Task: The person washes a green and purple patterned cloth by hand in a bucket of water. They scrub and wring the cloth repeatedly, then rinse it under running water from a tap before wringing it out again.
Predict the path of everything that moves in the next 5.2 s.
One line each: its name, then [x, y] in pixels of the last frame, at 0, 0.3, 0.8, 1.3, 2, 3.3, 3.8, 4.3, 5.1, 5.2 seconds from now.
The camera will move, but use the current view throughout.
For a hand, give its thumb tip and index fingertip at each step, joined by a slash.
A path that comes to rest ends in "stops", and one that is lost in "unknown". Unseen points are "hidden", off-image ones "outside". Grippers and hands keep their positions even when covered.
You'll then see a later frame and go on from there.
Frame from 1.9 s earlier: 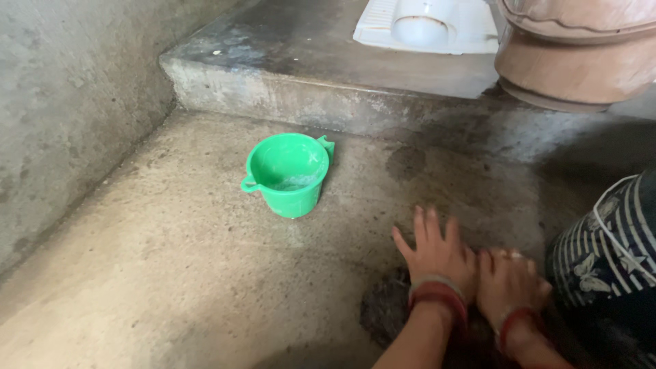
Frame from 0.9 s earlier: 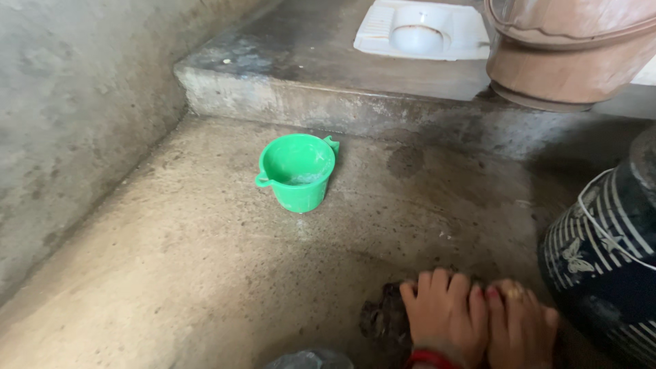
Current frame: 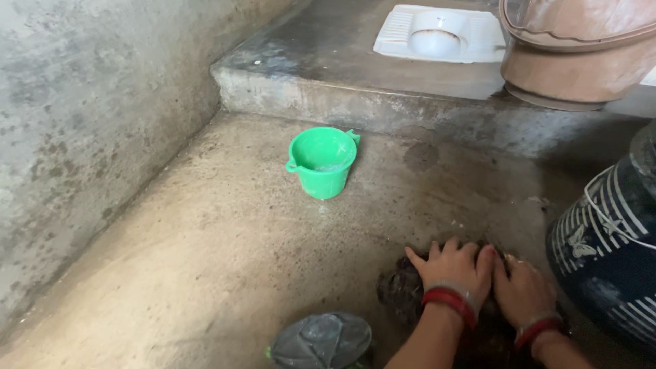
dark patterned wet cloth: [456, 307] [450, 316] [448, 301] [457, 303] [492, 279] [457, 268] [466, 278] [452, 290] [469, 275] [467, 283]
left hand: [488, 251]/[476, 254] [483, 344]/[470, 303] [474, 266]/[457, 280] [469, 253]/[453, 277] [527, 191]/[497, 205] [481, 244]/[471, 245] [475, 233]/[461, 244] [491, 300]/[472, 289] [475, 227]/[465, 244] [477, 237]/[469, 248]
right hand: [494, 257]/[499, 265] [475, 335]/[490, 291] [482, 275]/[492, 286] [478, 264]/[482, 288] [546, 187]/[549, 205] [502, 258]/[508, 258] [484, 242]/[491, 254] [504, 295]/[509, 279] [483, 224]/[490, 247] [484, 236]/[489, 250]

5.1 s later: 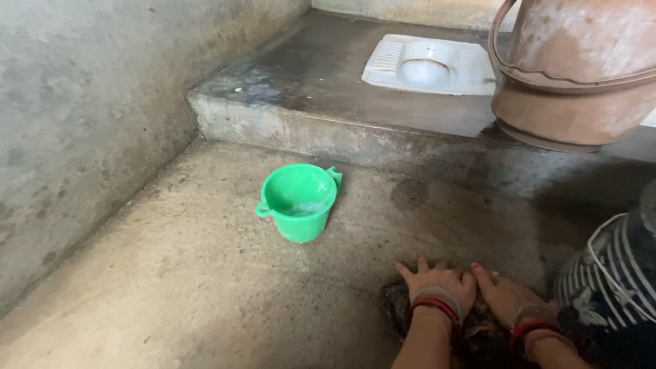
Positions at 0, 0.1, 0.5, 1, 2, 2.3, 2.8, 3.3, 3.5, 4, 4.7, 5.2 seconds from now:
dark patterned wet cloth: [463, 323] [462, 333] [394, 335] [459, 306] [456, 328] [458, 304] [457, 335] [454, 331] [443, 310] [463, 312] [448, 334] [450, 298]
left hand: [469, 273]/[459, 289] [471, 286]/[463, 296] [482, 339]/[461, 343] [454, 253]/[443, 230] [473, 301]/[466, 283] [467, 238]/[451, 206] [457, 286]/[447, 284] [472, 294]/[464, 296] [459, 260]/[453, 241] [475, 257]/[460, 271] [486, 317]/[474, 295] [471, 231]/[455, 207]
right hand: [477, 265]/[485, 288] [478, 279]/[484, 292] [494, 336]/[502, 327] [475, 255]/[484, 265] [491, 296]/[494, 298] [487, 245]/[491, 249] [465, 279]/[467, 273] [501, 305]/[500, 308] [491, 270]/[488, 279] [491, 260]/[490, 282] [503, 316]/[501, 305] [481, 242]/[493, 253]

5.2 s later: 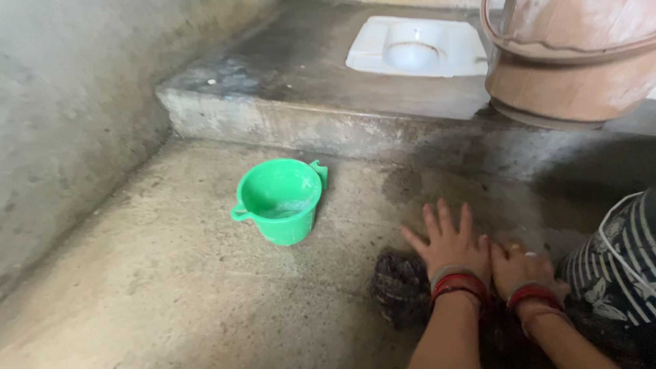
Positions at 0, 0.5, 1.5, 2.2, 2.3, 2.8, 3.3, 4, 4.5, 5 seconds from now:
dark patterned wet cloth: [461, 307] [452, 346] [459, 314] [459, 320] [451, 309] [457, 326] [458, 348] [441, 285] [451, 336] [422, 290]
left hand: [483, 231]/[463, 204] [502, 362]/[483, 338] [495, 260]/[477, 261] [487, 271]/[472, 268] [482, 252]/[463, 235] [491, 265]/[468, 271] outside/[463, 342] [487, 238]/[454, 221] [457, 345]/[432, 319] [449, 257]/[431, 245]
right hand: [493, 241]/[506, 252] [516, 351]/[519, 333] [495, 256]/[501, 249] [500, 263]/[504, 271] [493, 247]/[500, 246] [489, 260]/[493, 271] outside/[501, 349] [486, 246]/[498, 244] [471, 343]/[483, 317] [473, 256]/[473, 259]

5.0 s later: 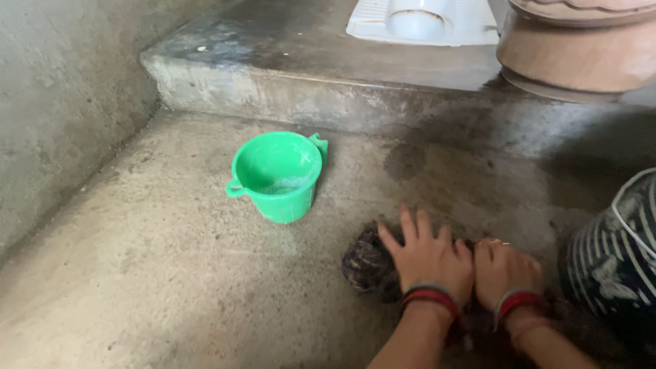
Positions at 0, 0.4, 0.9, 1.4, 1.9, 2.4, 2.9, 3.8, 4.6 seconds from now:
dark patterned wet cloth: [430, 279] [442, 281] [450, 310] [425, 281] [433, 310] [437, 309] [428, 290] [434, 277] [441, 286]
dark bucket with white stripes: [617, 256] [617, 256] [617, 256] [617, 256] [617, 256] [617, 256] [617, 256] [617, 256] outside
left hand: [461, 246]/[442, 233] [470, 242]/[448, 240] [461, 324]/[434, 315] [463, 227]/[430, 191] [464, 291]/[436, 284] [461, 316]/[436, 284] [459, 260]/[437, 269] [548, 211]/[508, 213] outside
right hand: [484, 245]/[482, 248] [477, 242]/[488, 251] [472, 347]/[483, 310] [468, 232]/[480, 221] [463, 285]/[476, 274] [465, 303]/[477, 277] [474, 254]/[475, 280] [621, 137]/[613, 133] outside

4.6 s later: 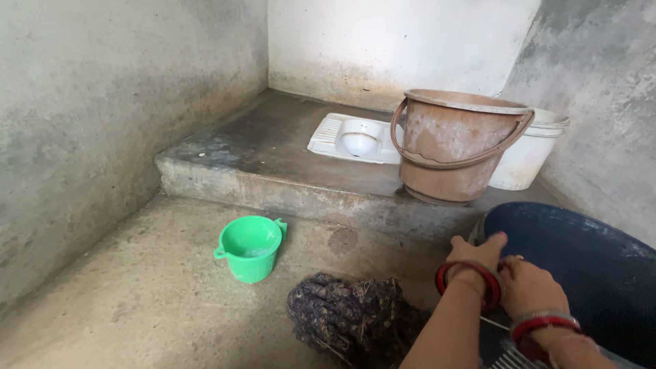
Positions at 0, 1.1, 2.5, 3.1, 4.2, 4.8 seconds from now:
dark bucket with white stripes: [569, 287] [436, 221] [501, 206] [611, 254] outside outside
left hand: [498, 241]/[459, 241] [385, 289]/[370, 281] [458, 305]/[467, 302] [498, 269]/[462, 247] outside outside
right hand: [504, 271]/[500, 270] [428, 295]/[431, 295] [495, 324]/[498, 310] [605, 335]/[569, 296] outside outside

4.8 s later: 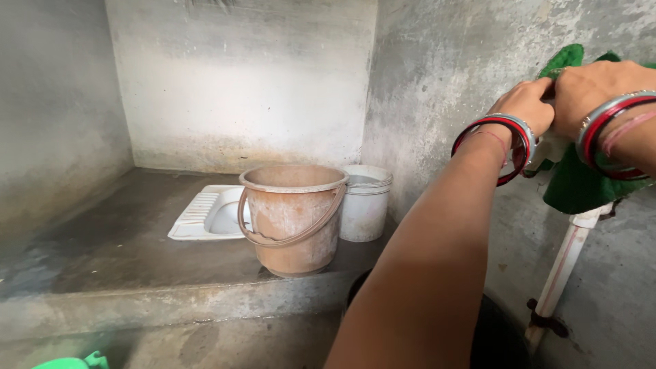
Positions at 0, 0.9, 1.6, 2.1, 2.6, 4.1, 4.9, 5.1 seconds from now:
white plastic tap: [551, 103] [556, 129] [551, 114] [554, 117] [548, 108] [560, 98] stops
left hand: [541, 108]/[556, 87] [567, 105]/[559, 115] [564, 118]/[539, 120] [556, 115]/[523, 111] [549, 107]/[525, 103] [557, 108]/[545, 86] stops
right hand: [564, 113]/[574, 104] [577, 114]/[548, 95] [566, 107]/[530, 95] [560, 111]/[537, 97] [558, 111]/[550, 91] [560, 115]/[563, 88] [558, 108]/[567, 96] [558, 117]/[560, 91]

